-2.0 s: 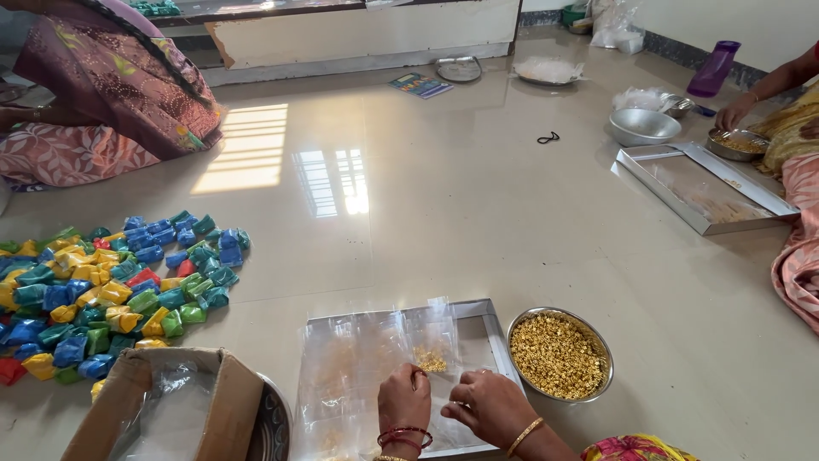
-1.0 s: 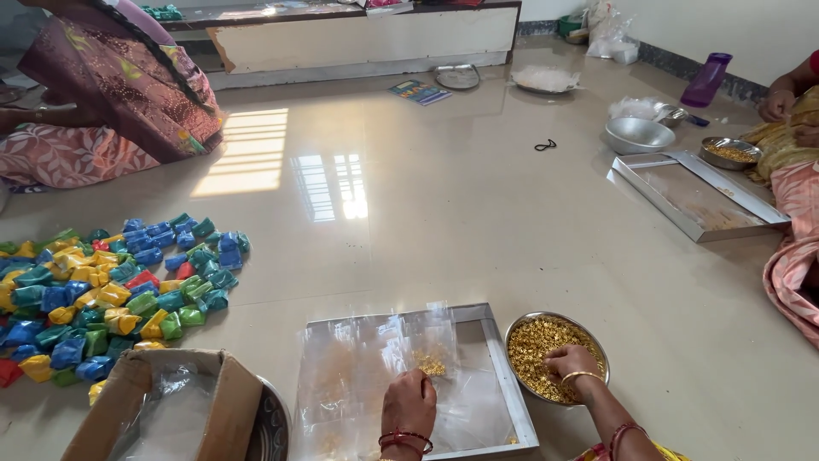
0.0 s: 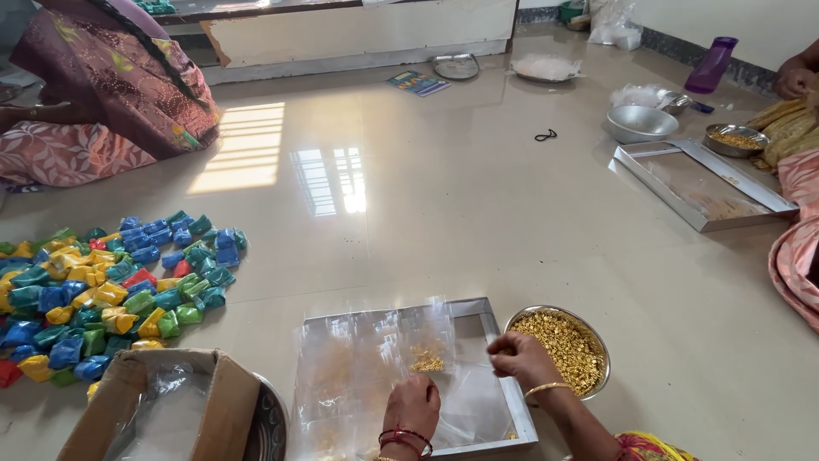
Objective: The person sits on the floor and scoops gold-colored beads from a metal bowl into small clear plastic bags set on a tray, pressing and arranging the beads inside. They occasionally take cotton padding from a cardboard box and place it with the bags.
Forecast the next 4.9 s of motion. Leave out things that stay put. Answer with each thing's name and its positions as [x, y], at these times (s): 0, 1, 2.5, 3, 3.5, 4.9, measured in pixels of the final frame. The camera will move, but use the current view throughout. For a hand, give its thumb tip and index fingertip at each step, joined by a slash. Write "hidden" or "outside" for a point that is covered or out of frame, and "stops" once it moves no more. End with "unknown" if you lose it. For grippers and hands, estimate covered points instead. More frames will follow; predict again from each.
small clear plastic bag: [443, 407] [448, 410] [430, 351] stops
left hand: [432, 388]/[430, 394] [435, 389]/[435, 396] [415, 370]/[408, 371] [416, 376]/[412, 377] [420, 377]/[415, 379] [445, 377]/[439, 381]
right hand: [491, 357]/[490, 352] [476, 405]/[464, 405] [478, 378]/[479, 363] [480, 420]/[482, 367] [472, 400]/[484, 378] [478, 385]/[484, 382]

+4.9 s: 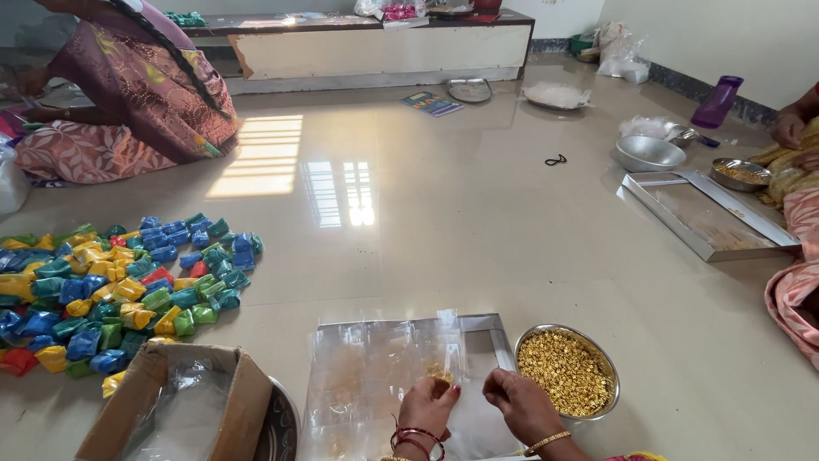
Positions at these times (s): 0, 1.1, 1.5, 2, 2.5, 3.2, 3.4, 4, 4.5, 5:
small clear plastic bag: [471, 407] [453, 408] [453, 413] [458, 418] [454, 417] [453, 418] [454, 418] [455, 419] stops
left hand: [457, 386]/[450, 391] [438, 384]/[444, 396] [452, 378]/[446, 398] [441, 389]/[443, 398] [438, 394]/[437, 399] [439, 395]/[438, 399] [439, 396]/[438, 400] [440, 397]/[440, 401] [454, 402]/[457, 411] [450, 400]/[460, 409]
right hand: [489, 396]/[495, 394] [467, 402]/[470, 389] [460, 411]/[461, 408] [504, 367]/[502, 365] [535, 380]/[538, 362] [561, 350]/[550, 362] [557, 350]/[550, 360] [563, 371]/[558, 369] [463, 403]/[460, 397] [466, 411]/[468, 410]

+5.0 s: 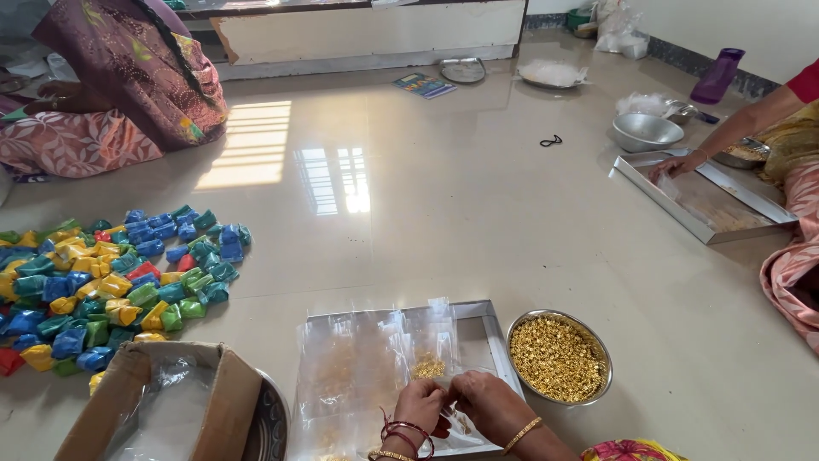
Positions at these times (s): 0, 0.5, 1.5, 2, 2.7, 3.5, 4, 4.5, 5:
small clear plastic bag: [449, 410] [450, 405] [461, 366] [431, 355] stops
small clear plastic bag: hidden hidden hidden hidden [470, 401] [460, 399] [449, 403] [442, 401] [438, 404]
left hand: [440, 390]/[450, 398] [435, 383]/[446, 389] [413, 363]/[410, 371] [415, 363]/[414, 370] [426, 368]/[422, 376] [439, 380]/[434, 376] [450, 375]/[443, 369] [433, 380]/[434, 384] [423, 378]/[427, 384]
right hand: [454, 402]/[457, 401] [452, 403]/[458, 394] [466, 365]/[467, 359] [462, 356]/[465, 329] [481, 401]/[485, 394] [478, 387]/[484, 384] [455, 399]/[462, 392] stops

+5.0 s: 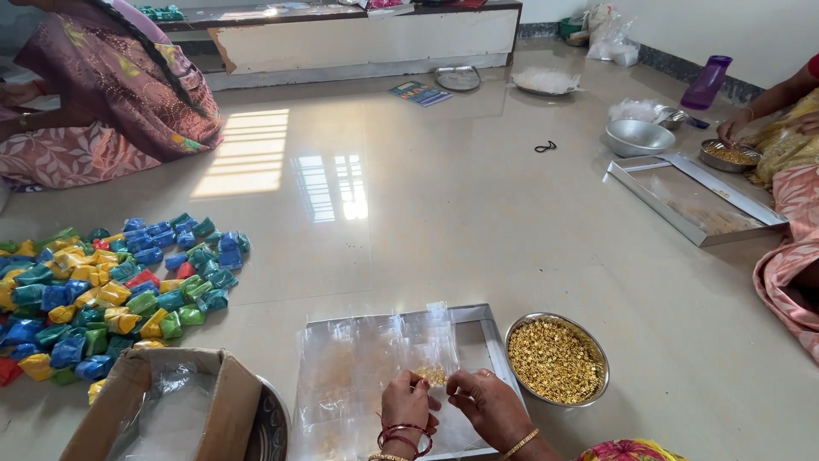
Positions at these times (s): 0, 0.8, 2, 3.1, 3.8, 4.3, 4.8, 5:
small clear plastic bag: [439, 405] [446, 410] [440, 409] [443, 413] [438, 407] [437, 400] [442, 371] [432, 364]
left hand: [424, 380]/[428, 386] [446, 384]/[438, 380] [422, 386]/[426, 382] [426, 389]/[431, 387] [427, 394]/[429, 393] [417, 386]/[420, 385] [402, 366]/[397, 366] [405, 368]/[401, 369]
right hand: [451, 399]/[456, 392] [448, 408]/[449, 406] [490, 371]/[486, 363] [555, 345]/[552, 350] [438, 396]/[439, 394] [443, 410]/[451, 380] [464, 371]/[466, 370] [449, 370]/[450, 366]

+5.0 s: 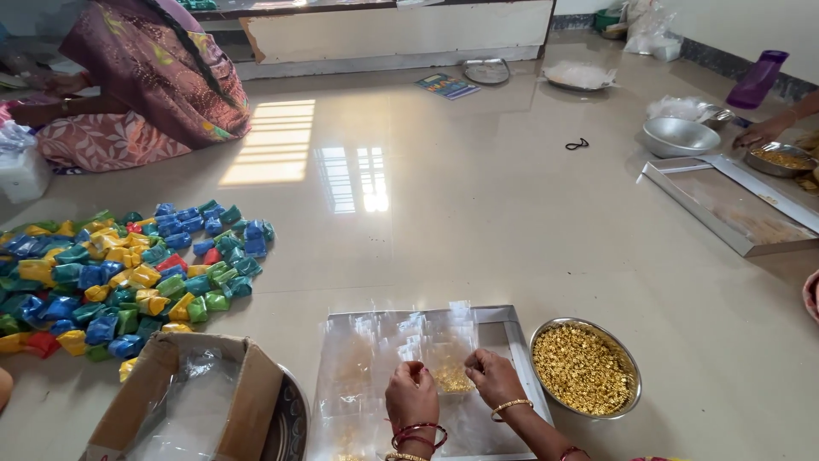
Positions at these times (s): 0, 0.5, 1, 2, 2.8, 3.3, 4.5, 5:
small clear plastic bag: hidden hidden hidden [483, 405] [465, 402] [459, 409] stops
left hand: [424, 368]/[419, 368] [426, 369]/[423, 370] [430, 375]/[428, 376] [469, 391]/[466, 399] [448, 374]/[438, 377] [451, 383]/[453, 373] [445, 381]/[443, 386] [444, 383]/[442, 388]
right hand: [468, 371]/[469, 367] [487, 396]/[492, 369] [519, 404]/[518, 394] [492, 384]/[495, 388] [484, 396]/[484, 397] [466, 410]/[464, 401] [567, 365]/[571, 358] [549, 365]/[553, 366]

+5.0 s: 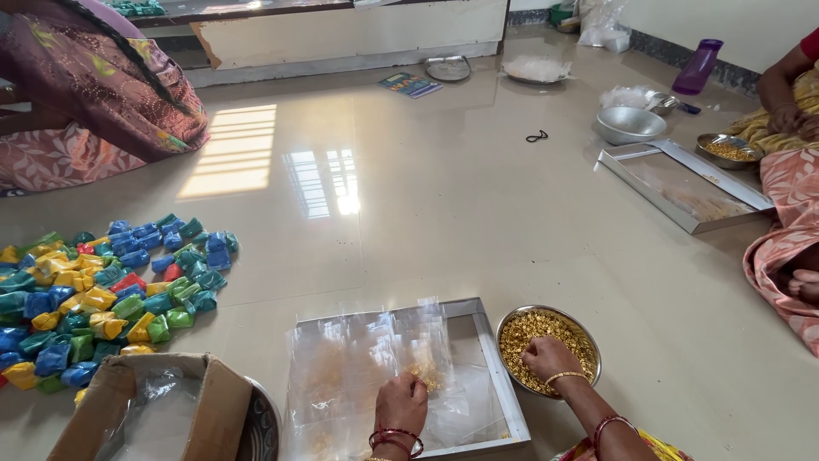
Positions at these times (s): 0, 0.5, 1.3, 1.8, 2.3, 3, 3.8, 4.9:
small clear plastic bag: [436, 405] [437, 405] [434, 407] [434, 408] [434, 405] [434, 407] [440, 400] [426, 364]
right hand: [521, 355]/[525, 356] [524, 355]/[526, 355] [507, 317]/[506, 317] [529, 361]/[526, 352] [540, 337]/[543, 342] [534, 355]/[534, 352] [448, 380]/[447, 372] [454, 367]/[452, 351]

